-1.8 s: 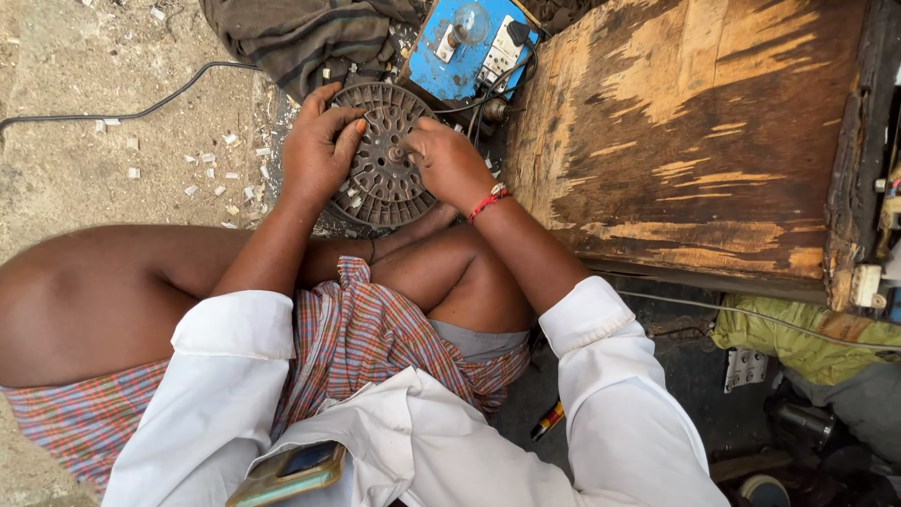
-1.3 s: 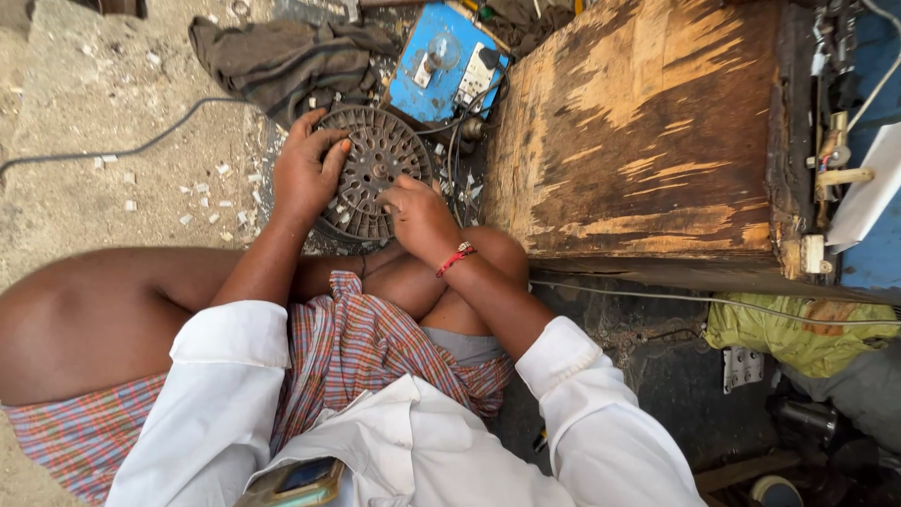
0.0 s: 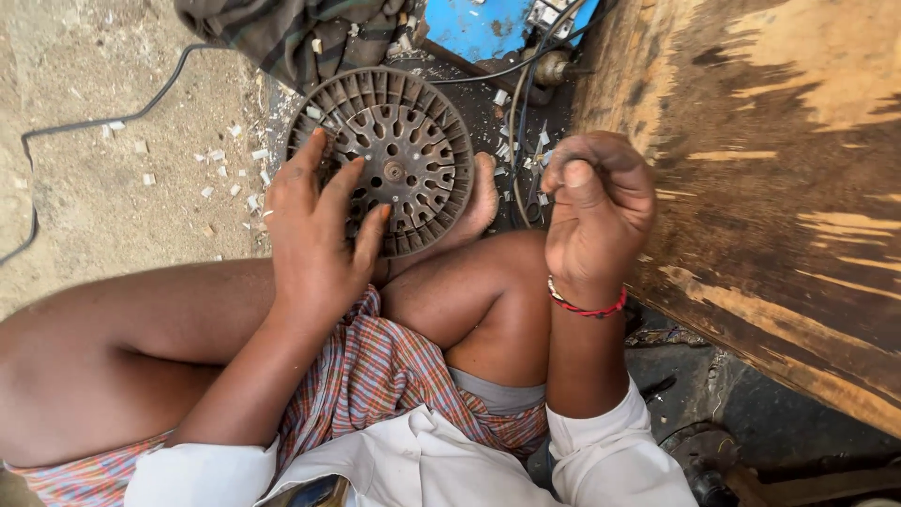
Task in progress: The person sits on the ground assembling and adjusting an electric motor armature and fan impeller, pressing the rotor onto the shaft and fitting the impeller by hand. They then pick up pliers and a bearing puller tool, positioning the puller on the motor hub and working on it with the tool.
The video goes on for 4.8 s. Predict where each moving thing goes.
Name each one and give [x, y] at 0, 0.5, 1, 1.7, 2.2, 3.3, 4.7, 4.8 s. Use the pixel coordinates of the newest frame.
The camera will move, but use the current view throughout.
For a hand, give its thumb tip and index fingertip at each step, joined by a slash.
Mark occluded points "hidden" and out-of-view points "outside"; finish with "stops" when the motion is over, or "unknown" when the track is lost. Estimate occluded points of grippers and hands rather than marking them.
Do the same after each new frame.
round slotted metal motor armature with shaft: [393, 169] [390, 145] [164, 134] [208, 144] [200, 158] [217, 116] [250, 87] [253, 97]
dark grey-brown striped rag: [296, 28] [296, 28] [296, 28] [296, 28] [296, 28] outside [144, 34] [124, 42]
small piece of sandpaper: [574, 163] [511, 128] [416, 155] [459, 124] [464, 136] stops
left hand: [380, 212]/[352, 160] [386, 156]/[375, 138] [139, 152]/[168, 97] [85, 191]/[178, 87] [99, 197]/[170, 104] [142, 146]/[181, 77] [160, 97]/[230, 25] [157, 109]/[229, 34]
right hand: [574, 166]/[582, 152] [498, 126]/[497, 106] [417, 134]/[405, 118] [462, 101]/[465, 82] [413, 2]/outside outside [307, 106]/[324, 87] [307, 87]/[315, 60]

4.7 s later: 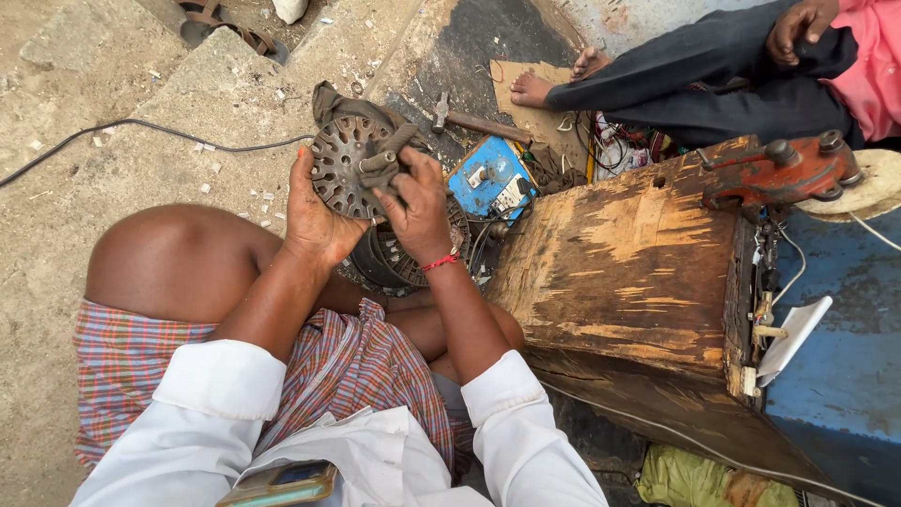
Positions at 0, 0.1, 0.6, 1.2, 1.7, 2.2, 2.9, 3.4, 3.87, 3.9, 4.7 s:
round slotted metal motor armature with shaft: [352, 166] [355, 171] [354, 177] [361, 166] [379, 191] [383, 203] [391, 209] [375, 217] [368, 220] [368, 219] [369, 227]
dark grey-brown striped rag: [363, 120] [362, 118] [361, 120] [376, 135] [374, 143] [374, 133] [377, 137] [392, 144] [401, 145] stops
left hand: [301, 146]/[360, 137] [301, 150]/[361, 140] [299, 159]/[361, 148] [317, 167]/[362, 166] [330, 171]/[382, 174] [394, 219]/[391, 179] [398, 234]/[405, 186] [382, 239]/[392, 193] [375, 244]/[384, 200] [376, 244]/[384, 200] [369, 250]/[386, 207]
right hand: [376, 190]/[390, 185] [387, 180]/[399, 170] [390, 172]/[386, 151] [346, 187]/[346, 169] [386, 243]/[376, 234] [416, 194]/[405, 186] [443, 192]/[419, 173] [429, 200]/[417, 189] [416, 206]/[410, 186] [418, 204]/[412, 184] [421, 213]/[407, 201]

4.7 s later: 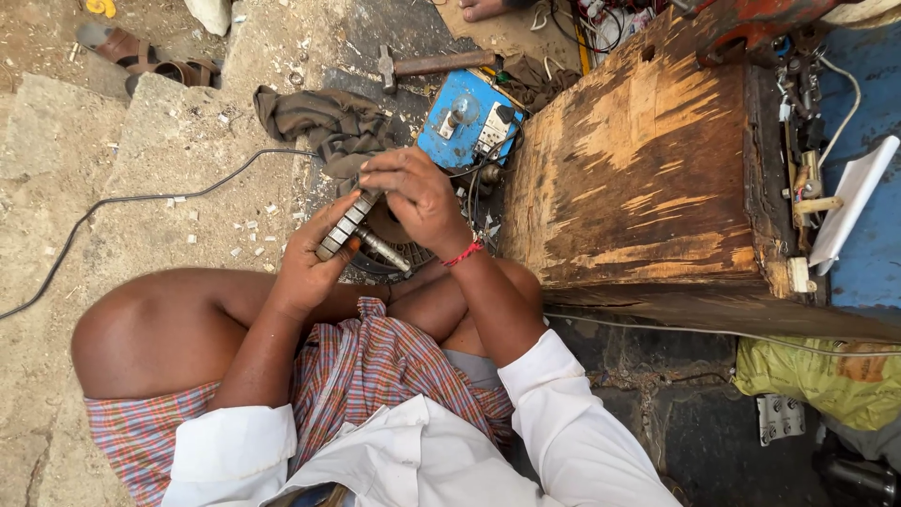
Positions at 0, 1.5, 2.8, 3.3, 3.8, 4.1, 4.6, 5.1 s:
round slotted metal motor armature with shaft: [349, 223] [333, 213] [300, 190] [300, 189] [247, 191] [261, 200] [395, 132] outside
dark grey-brown striped rag: [335, 130] [329, 132] [341, 145] [346, 154] [364, 89] [333, 117] stops
left hand: [359, 245]/[358, 197] [285, 186]/[295, 188] [254, 204]/[281, 189] [256, 202]/[278, 183] [198, 201]/[224, 180] [209, 201]/[232, 178] [357, 86]/[358, 93] [241, 164]/[248, 158]
right hand: [394, 190]/[371, 185] [371, 185]/[358, 164] [323, 259]/[308, 240] [403, 185]/[409, 160] [403, 13]/outside [356, 149]/[358, 127] [439, 157]/[423, 149] outside

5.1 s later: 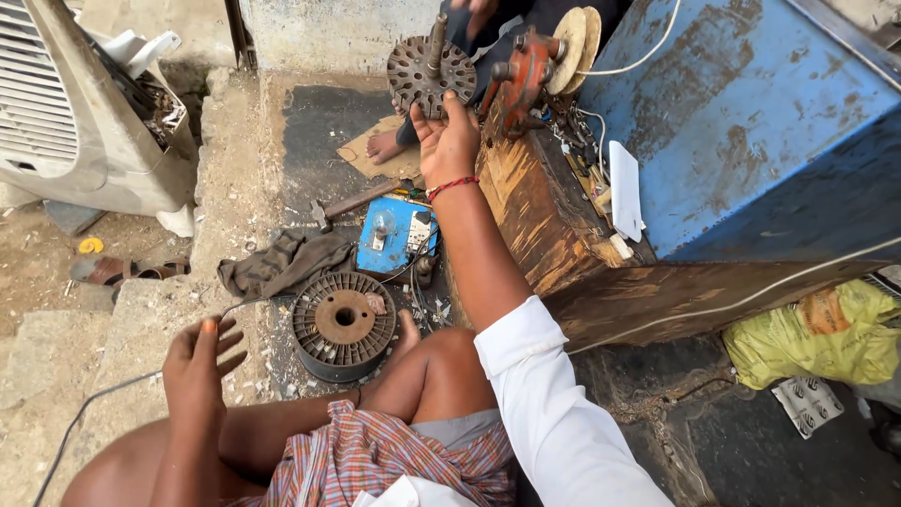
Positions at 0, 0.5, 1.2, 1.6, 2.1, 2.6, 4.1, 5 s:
round slotted metal motor armature with shaft: [431, 77] [440, 35] hidden hidden hidden hidden hidden hidden
left hand: [209, 324]/[217, 319] [222, 344]/[226, 339] [324, 347]/[302, 314] [344, 354]/[317, 317] [333, 362]/[310, 320] [349, 344]/[335, 321] [387, 337]/[377, 307] [368, 338]/[363, 305]
right hand: [452, 91]/[447, 89] [458, 40]/[453, 42] [443, 333]/[432, 322] [516, 389]/[508, 376] [535, 385]/[526, 374] [613, 379]/[609, 368] [413, 392]/[421, 387] [383, 443]/[410, 441]

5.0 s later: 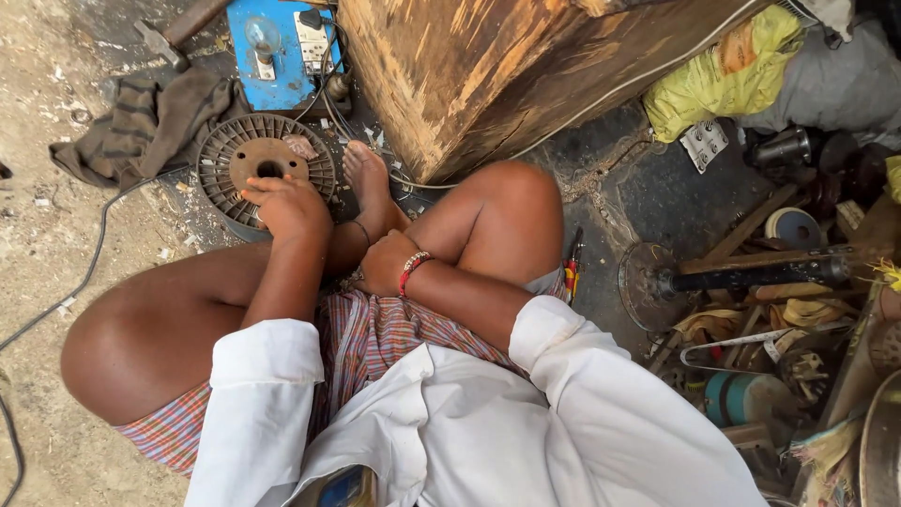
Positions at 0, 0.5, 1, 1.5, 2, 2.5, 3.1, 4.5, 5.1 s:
metal bearing puller: [512, 218] [512, 218] [512, 218] [512, 218] [512, 218] [508, 219] [555, 184] [272, 179] [265, 179]
left hand: [299, 193]/[276, 158] [301, 196]/[288, 162] [293, 234]/[256, 192] [281, 249]/[241, 202] [267, 254]/[224, 207] [272, 251]/[237, 216] [360, 226]/[351, 204] [218, 185]/[245, 154] [219, 186]/[254, 151]
right hand: [356, 287]/[381, 277] [342, 290]/[369, 279] [338, 303]/[343, 294] [543, 199]/[543, 199] [548, 291]/[562, 282] [506, 239]/[512, 231] [572, 226]/[547, 216] [371, 207]/[363, 163] [366, 206]/[361, 172]

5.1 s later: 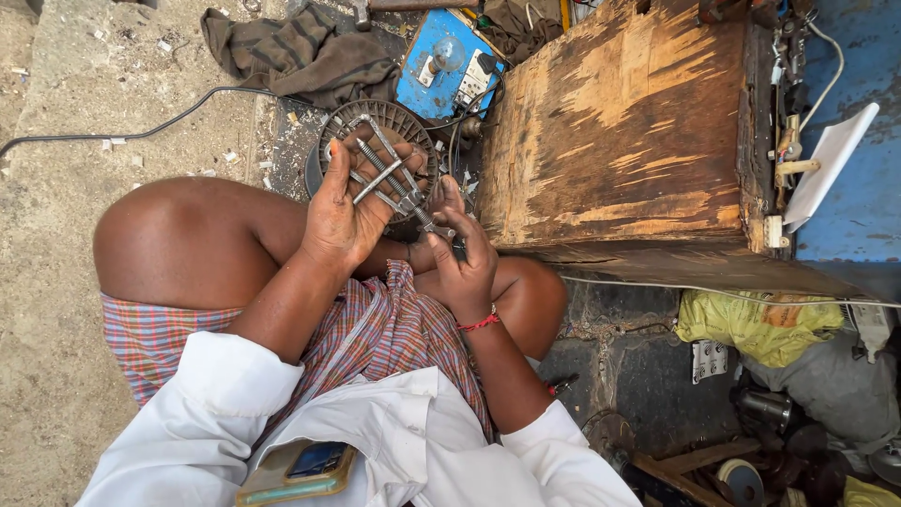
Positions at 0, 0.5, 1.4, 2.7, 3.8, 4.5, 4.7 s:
metal bearing puller: [394, 180] [392, 177] [393, 170] [391, 177] hidden [341, 158] [336, 159]
red and yellow handled pliers: [560, 386] [560, 386] [560, 386] [560, 386] [526, 392] [548, 321] [483, 245]
right hand: [429, 236]/[447, 208] [427, 230]/[433, 219] [451, 205]/[408, 219] [456, 215]/[427, 208] [514, 380]/[515, 392] [533, 331]/[537, 316] [480, 263]/[480, 239]

